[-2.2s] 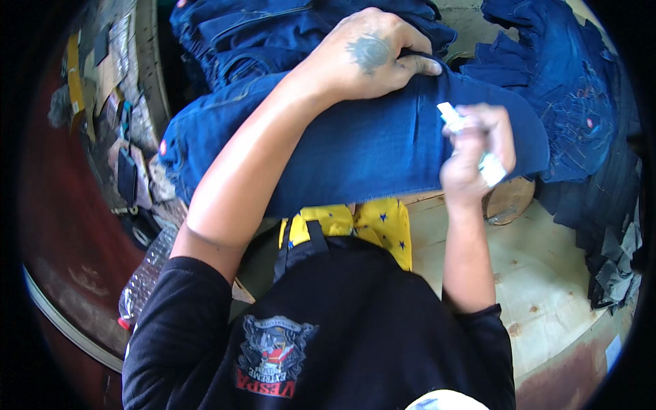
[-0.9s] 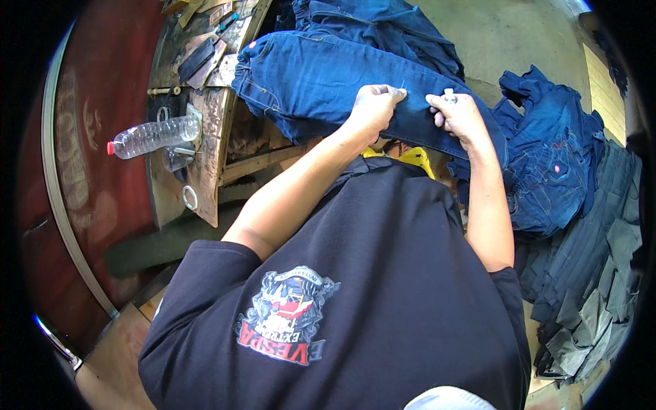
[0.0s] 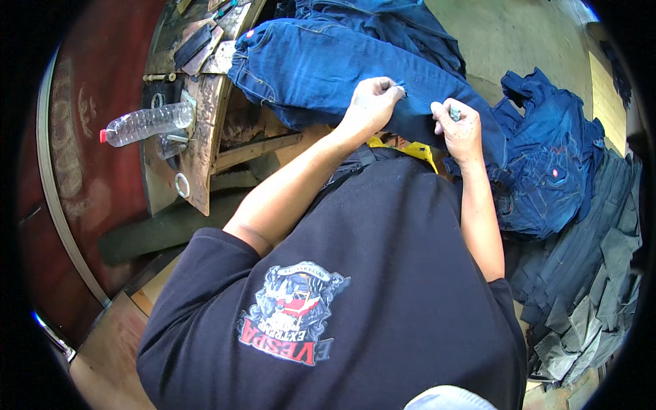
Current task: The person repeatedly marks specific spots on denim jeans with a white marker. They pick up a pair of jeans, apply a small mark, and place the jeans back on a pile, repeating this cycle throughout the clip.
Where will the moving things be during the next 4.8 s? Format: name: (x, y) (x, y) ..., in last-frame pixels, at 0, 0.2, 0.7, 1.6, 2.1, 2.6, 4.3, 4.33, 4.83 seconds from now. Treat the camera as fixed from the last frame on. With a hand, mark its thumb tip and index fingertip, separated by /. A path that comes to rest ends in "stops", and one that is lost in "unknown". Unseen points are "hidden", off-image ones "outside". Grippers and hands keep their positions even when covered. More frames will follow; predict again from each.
blue denim jeans: (354, 77) (353, 77) (349, 76) (352, 71) (352, 78) (354, 74) (344, 62) stops
white marker: (454, 113) (455, 116) (454, 116) (460, 117) (497, 138) (416, 85) (344, 76) (342, 78) (347, 73)
left hand: (402, 90)/(400, 100) (395, 88)/(397, 101) (390, 90)/(394, 100) (403, 93)/(399, 97) (281, 65)/(282, 46) (339, 53)/(342, 32) (363, 44)/(359, 36) stops
right hand: (433, 105)/(436, 122) (433, 105)/(438, 122) (431, 108)/(438, 125) (438, 107)/(442, 125) (498, 131)/(500, 137) (416, 81)/(421, 80) (350, 68)/(349, 63) stops

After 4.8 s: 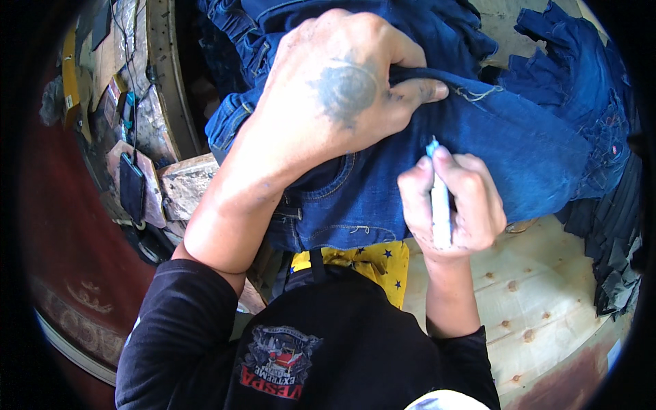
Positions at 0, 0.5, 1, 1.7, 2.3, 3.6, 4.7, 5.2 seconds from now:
blue denim jeans: (410, 149) (413, 149) (413, 149) (414, 146) (415, 148) (431, 166) (407, 155) (408, 153)
white marker: (439, 195) (440, 207) (438, 206) (443, 194) (443, 201) (415, 232) (451, 181) (460, 183)
left hand: (439, 95)/(410, 74) (431, 94)/(402, 76) (431, 93)/(400, 76) (438, 90)/(405, 73) (430, 92)/(399, 76) (448, 132)/(431, 79) (456, 69)/(439, 61) (448, 66)/(430, 62)
right hand: (437, 162)/(442, 166) (434, 163)/(441, 172) (432, 164)/(436, 169) (440, 159)/(442, 163) (437, 160)/(442, 164) (407, 206)/(417, 208) (441, 142)/(448, 148) (453, 148)/(460, 159)

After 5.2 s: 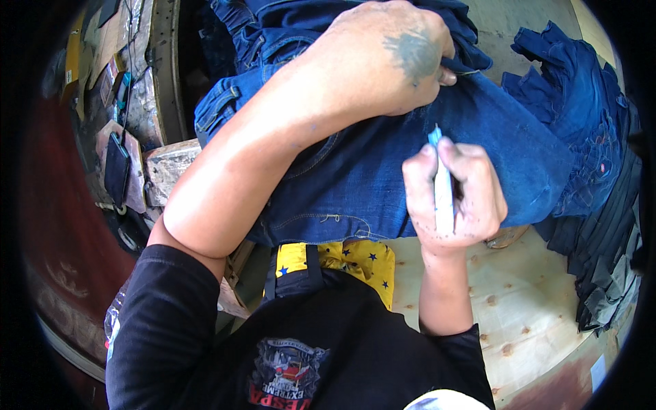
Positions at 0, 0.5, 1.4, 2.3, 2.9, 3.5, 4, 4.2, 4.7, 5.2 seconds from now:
blue denim jeans: (392, 154) (396, 155) (401, 153) (403, 150) (400, 149) (403, 154) (426, 168) (446, 207) (469, 194) (461, 195)
white marker: (442, 184) (439, 194) (446, 195) (454, 189) (451, 185) (453, 197) (285, 227) (300, 292) (488, 313) (456, 311)
left hand: (438, 71)/(421, 66) (445, 76)/(429, 72) (449, 80)/(430, 74) (459, 68)/(439, 55) (448, 78)/(437, 63) (438, 78)/(436, 63) (264, 139)/(227, 157) (211, 129)/(294, 106) (395, 194)/(414, 203) (377, 244)/(395, 199)
right hand: (437, 149)/(443, 160) (435, 153)/(441, 161) (443, 154)/(448, 166) (448, 155)/(454, 162) (449, 153)/(453, 158) (450, 157)/(457, 178) (254, 256)/(272, 223) (270, 323)/(273, 278) (478, 319)/(503, 281) (441, 312)/(445, 291)

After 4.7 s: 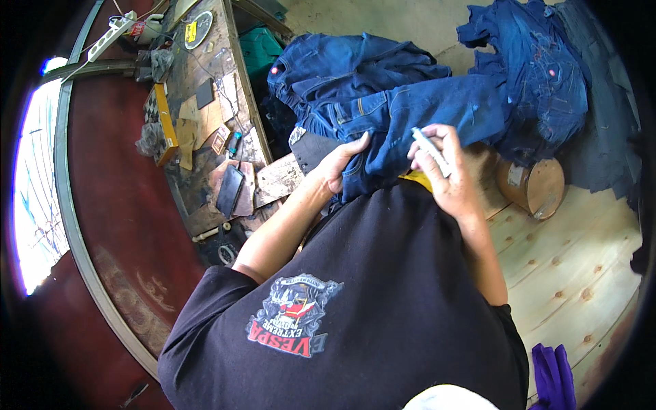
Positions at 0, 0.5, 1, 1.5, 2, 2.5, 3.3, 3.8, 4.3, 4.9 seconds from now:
blue denim jeans: (405, 123) (405, 123) (406, 123) (403, 125) (400, 124) (401, 124) (397, 126) (548, 66) (355, 50) (387, 63)
white marker: (430, 152) (417, 162) (421, 166) (437, 154) (402, 172) (405, 170) (497, 81) hidden (467, 18) (522, 72)
left hand: (371, 133)/(387, 140) (376, 159)/(383, 147) (373, 164)/(379, 146) (366, 164)/(372, 146) (366, 170)/(372, 153) (364, 173)/(370, 151) (329, 193)/(328, 186) (502, 39)/(498, 42) (242, 89)/(230, 95) unknown
right hand: (420, 151)/(422, 132) (404, 159)/(402, 151) (412, 160)/(408, 156) (424, 149)/(423, 142) (395, 166)/(396, 160) (397, 167)/(395, 163) (493, 87)/(494, 80) unknown

